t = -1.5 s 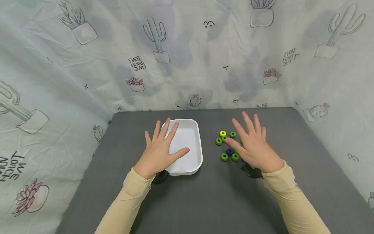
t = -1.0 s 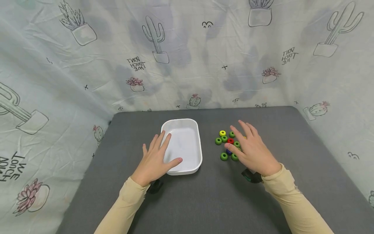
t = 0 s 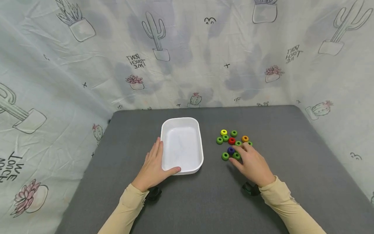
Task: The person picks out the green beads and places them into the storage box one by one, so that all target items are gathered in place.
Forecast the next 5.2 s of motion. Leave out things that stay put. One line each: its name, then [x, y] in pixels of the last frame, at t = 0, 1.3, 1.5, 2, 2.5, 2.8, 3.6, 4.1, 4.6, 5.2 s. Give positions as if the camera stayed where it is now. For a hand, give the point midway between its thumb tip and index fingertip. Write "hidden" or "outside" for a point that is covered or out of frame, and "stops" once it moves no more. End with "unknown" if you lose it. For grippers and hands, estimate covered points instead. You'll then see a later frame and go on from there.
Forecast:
green bead: [237, 156] [237, 156] [237, 156] [235, 156] [233, 156] [227, 153] [196, 133] [179, 130] [173, 133] [172, 134]
right hand: [229, 155] [234, 158] [234, 158] [233, 159] [231, 159] [226, 156] [194, 136] [176, 131] [171, 134] [171, 135]

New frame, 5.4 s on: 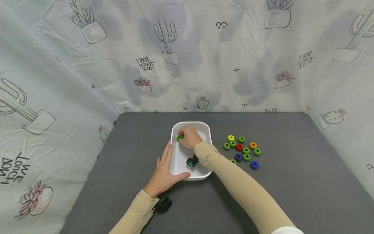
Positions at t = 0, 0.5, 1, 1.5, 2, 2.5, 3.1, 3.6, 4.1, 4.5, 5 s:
right hand: [177, 138] [176, 138] [176, 137] [183, 132] [196, 136] [216, 146] [248, 149] [258, 150] stops

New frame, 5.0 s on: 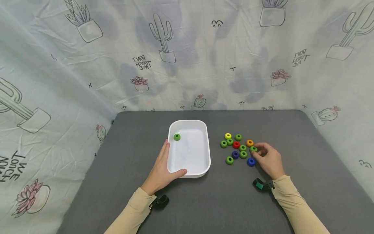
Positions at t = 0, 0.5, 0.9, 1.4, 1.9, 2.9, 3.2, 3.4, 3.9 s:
green bead: [253, 150] [255, 148] [245, 144] [224, 139] [203, 132] [184, 134] stops
right hand: [253, 150] [254, 148] [243, 145] [223, 139] [201, 133] [182, 134] stops

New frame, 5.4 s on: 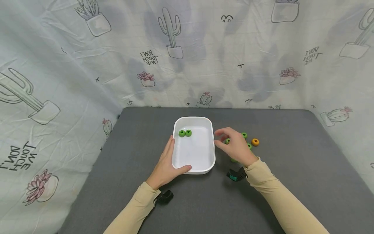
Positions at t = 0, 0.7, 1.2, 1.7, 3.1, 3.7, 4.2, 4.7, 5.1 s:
green bead: [233, 159] [233, 159] [233, 159] [233, 160] [227, 155] [207, 143] [195, 133] [187, 132] [182, 136]
right hand: [214, 139] [229, 153] [230, 160] [231, 161] [224, 157] [204, 145] [191, 135] [183, 134] [179, 138]

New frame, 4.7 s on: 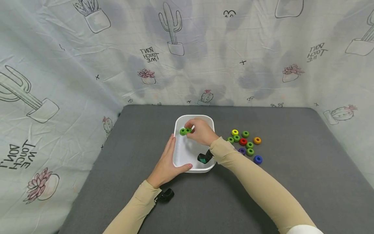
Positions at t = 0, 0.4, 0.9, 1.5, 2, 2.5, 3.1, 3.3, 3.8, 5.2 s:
green bead: [188, 131] [184, 135] stops
right hand: [184, 132] [180, 136] [179, 137] [181, 135] [183, 136] [190, 140] [207, 143] [214, 141] [225, 138] [227, 143]

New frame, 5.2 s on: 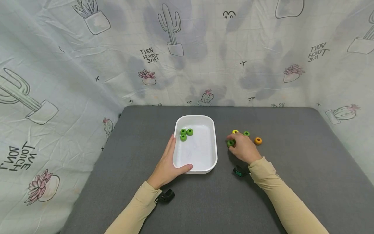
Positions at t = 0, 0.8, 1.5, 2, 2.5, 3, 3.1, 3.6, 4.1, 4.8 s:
green bead: [230, 142] [225, 138] [210, 133] [196, 131] [190, 131] [190, 134] stops
right hand: [228, 143] [222, 138] [207, 134] [193, 132] [187, 133] [186, 136] [186, 136] [186, 136] [186, 135] [191, 131]

